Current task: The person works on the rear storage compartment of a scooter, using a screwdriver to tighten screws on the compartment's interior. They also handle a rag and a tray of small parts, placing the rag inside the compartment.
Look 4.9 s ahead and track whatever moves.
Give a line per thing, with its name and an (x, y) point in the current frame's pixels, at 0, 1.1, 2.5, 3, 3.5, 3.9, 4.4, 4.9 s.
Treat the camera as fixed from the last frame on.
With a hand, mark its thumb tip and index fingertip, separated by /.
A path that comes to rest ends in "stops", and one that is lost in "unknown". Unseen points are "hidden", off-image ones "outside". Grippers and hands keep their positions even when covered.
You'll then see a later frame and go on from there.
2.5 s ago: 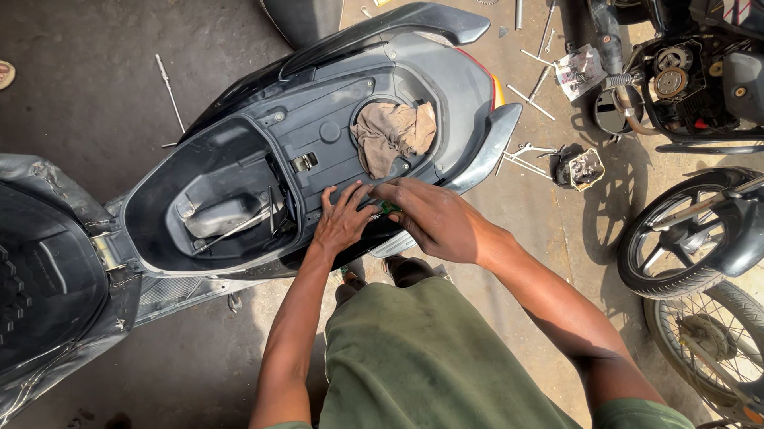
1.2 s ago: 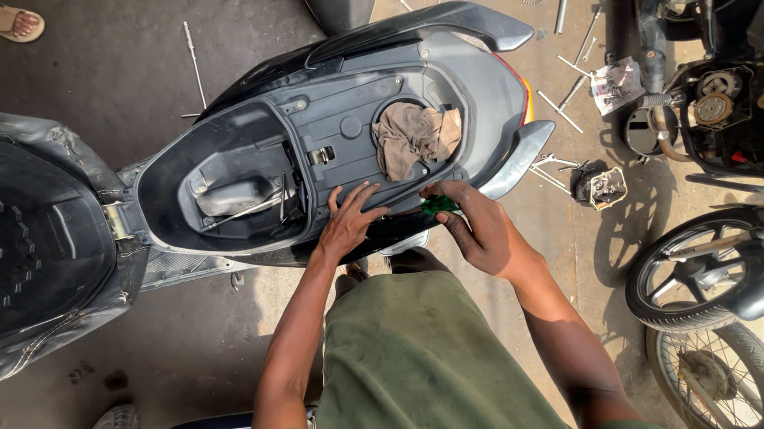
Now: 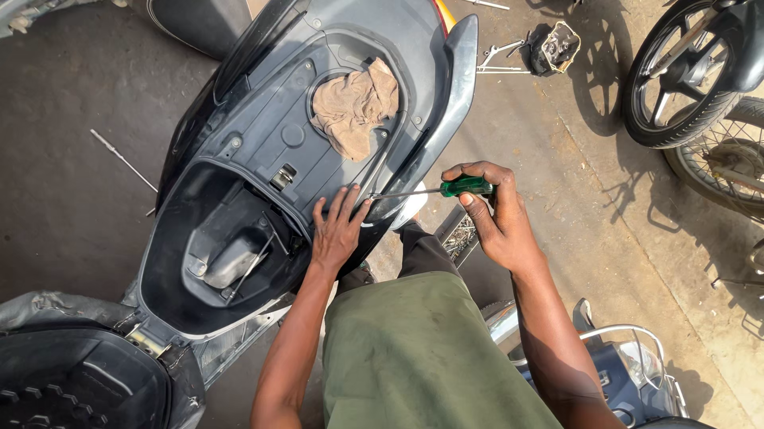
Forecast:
green-handled screwdriver: (439, 191) (429, 190) (435, 190) (423, 158) (422, 144) (422, 144) (410, 147) (402, 158)
left hand: (354, 220)/(367, 204) (353, 205)/(353, 197) (367, 205)/(367, 206) (373, 207)/(372, 209) (378, 205)/(369, 202) (386, 207)/(373, 203) (387, 204)/(375, 198) (383, 213)/(370, 198)
right hand: (462, 192)/(469, 172) (431, 201)/(427, 176) (458, 200)/(458, 181) (451, 150)/(439, 127) (450, 130)/(437, 106) (450, 130)/(438, 106) (431, 131)/(417, 108) (421, 150)/(403, 127)

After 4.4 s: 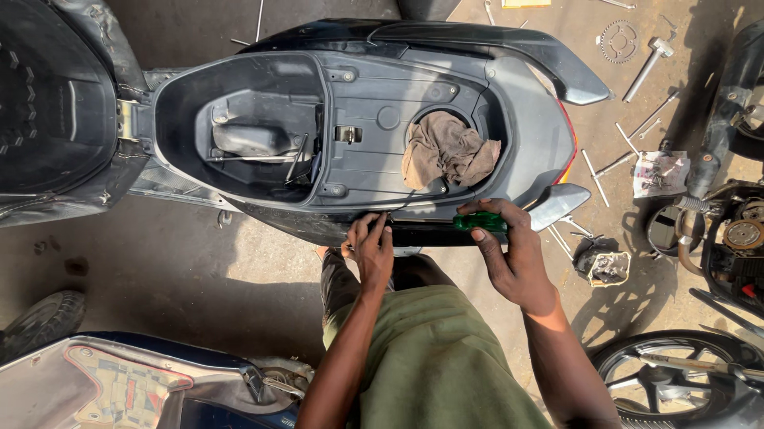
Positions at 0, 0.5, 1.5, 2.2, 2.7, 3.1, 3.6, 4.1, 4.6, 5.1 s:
green-handled screwdriver: (451, 222) (437, 223) (411, 247) (413, 260) (426, 247) (457, 255) (447, 246) (439, 242) (451, 249) (486, 281)
left hand: (388, 231)/(386, 217) (379, 233)/(383, 213) (378, 233)/(383, 214) (366, 232)/(380, 217) (367, 232)/(381, 220) (354, 228)/(361, 217) (353, 235)/(363, 217) (343, 238)/(349, 221) (358, 229)/(369, 216) (364, 215)/(379, 210)
right hand: (476, 230)/(486, 205) (456, 233)/(464, 206) (424, 273)/(433, 258) (419, 289)/(432, 275) (437, 269)/(458, 247) (469, 262)/(496, 257) (459, 251)/(482, 246) (446, 247)/(468, 240) (470, 250)/(493, 246) (521, 293)/(550, 292)

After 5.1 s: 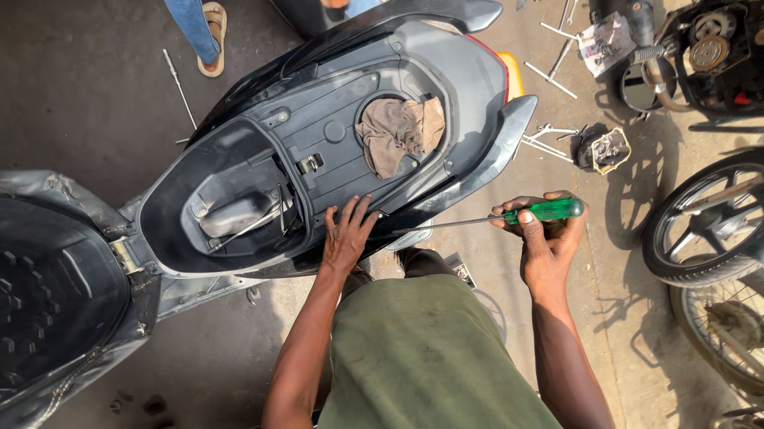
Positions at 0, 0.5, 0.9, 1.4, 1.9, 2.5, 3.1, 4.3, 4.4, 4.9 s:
green-handled screwdriver: (489, 219) (514, 213) (518, 219) (512, 218) (520, 199) (472, 217) (485, 194) (434, 225) (422, 231) (387, 239)
left hand: (364, 225)/(374, 212) (369, 220)/(370, 211) (365, 214)/(373, 204) (370, 215)/(359, 219) (382, 229)/(373, 218) (380, 222)/(373, 225) (379, 217)/(376, 217) (385, 231)/(383, 215) (387, 231)/(384, 215) (391, 230)/(391, 212)
right hand: (524, 212)/(548, 198) (541, 208)/(567, 195) (537, 213)/(560, 198) (533, 212)/(553, 197) (533, 197)/(553, 179) (482, 210)/(485, 185) (498, 187)/(502, 160) (465, 231)/(496, 209) (446, 237)/(468, 223) (422, 245)/(433, 236)

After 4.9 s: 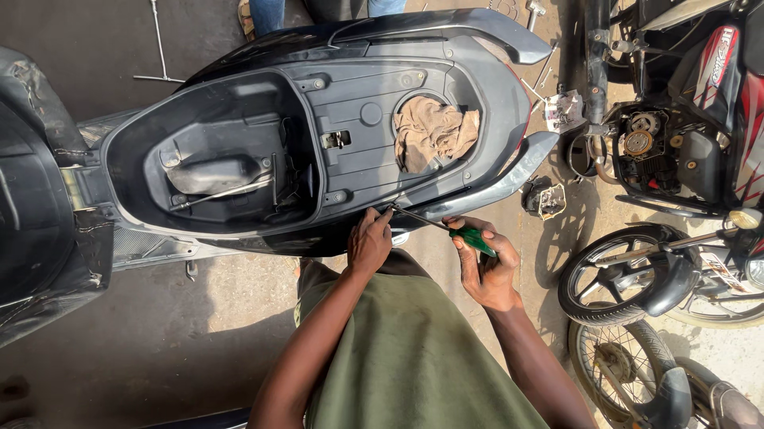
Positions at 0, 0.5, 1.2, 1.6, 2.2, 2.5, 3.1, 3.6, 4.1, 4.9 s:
green-handled screwdriver: (446, 228) (448, 230) (437, 223) (424, 229) (413, 245) (354, 270) (136, 309) stops
left hand: (388, 227)/(391, 209) (390, 227)/(393, 209) (391, 225)/(394, 207) (390, 223)/(392, 206) (390, 222)/(393, 206) (398, 219)/(393, 207) (397, 233)/(395, 203) (394, 222)/(386, 193) (276, 346)/(267, 330) (245, 381)/(233, 384)
right hand: (453, 243)/(480, 235) (456, 244)/(484, 234) (447, 230)/(466, 222) (426, 243)/(436, 222) (445, 256)/(416, 237) (401, 320)/(372, 278) (324, 240)/(296, 204) (332, 224)/(321, 190) (335, 222)/(327, 179) (193, 332)/(195, 330)

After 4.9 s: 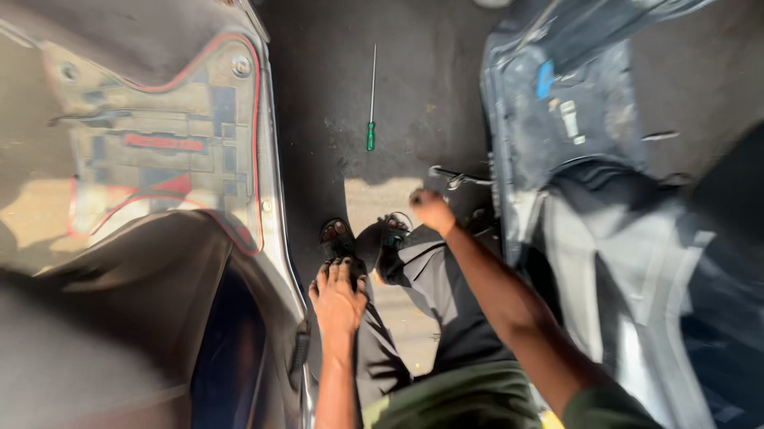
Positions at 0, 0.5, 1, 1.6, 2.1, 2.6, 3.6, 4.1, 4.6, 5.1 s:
green-handled screwdriver: (372, 101) (372, 101) (438, 235) outside outside outside outside outside outside outside
left hand: (361, 277)/(345, 255) (368, 253)/(351, 232) (362, 286)/(364, 266) (534, 363)/(535, 350) outside outside outside outside outside outside
right hand: (401, 196)/(400, 196) (353, 138)/(365, 144) (463, 243)/(463, 240) outside outside outside outside outside outside outside

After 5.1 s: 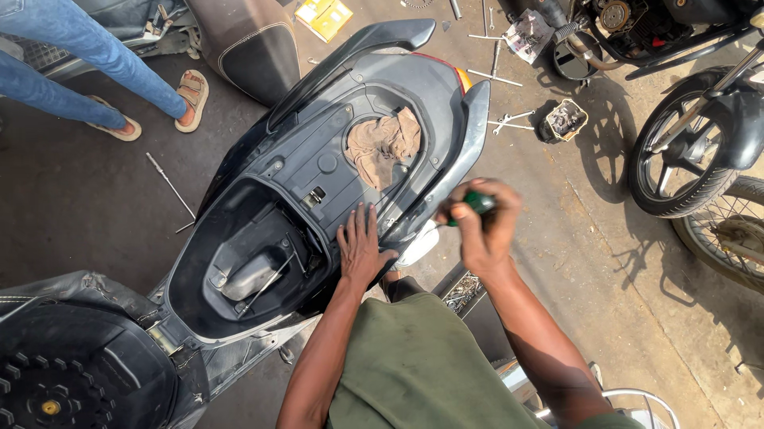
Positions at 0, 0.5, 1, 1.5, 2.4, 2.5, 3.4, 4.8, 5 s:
green-handled screwdriver: (466, 210) (433, 246) (414, 248) (417, 256) (432, 306) (438, 327) (522, 420) (522, 311) (522, 312)
rectangular tray of screws and small parts: (462, 291) (462, 291) (462, 291) (462, 291) (462, 291) (462, 291) (462, 291) (481, 294) (485, 297)
left hand: (395, 255)/(368, 208) (389, 270)/(377, 213) (389, 260)/(379, 211) (387, 263)/(377, 215) (386, 261)/(374, 208) (387, 261)/(374, 208) (387, 278)/(378, 243) (457, 299)/(465, 296) (455, 282)/(458, 277)
right hand: (455, 204)/(473, 182) (410, 251)/(437, 213) (391, 260)/(435, 221) (391, 258)/(419, 238) (411, 286)/(423, 288) (422, 300)/(432, 305) outside (506, 307)/(513, 305) (508, 309)/(514, 307)

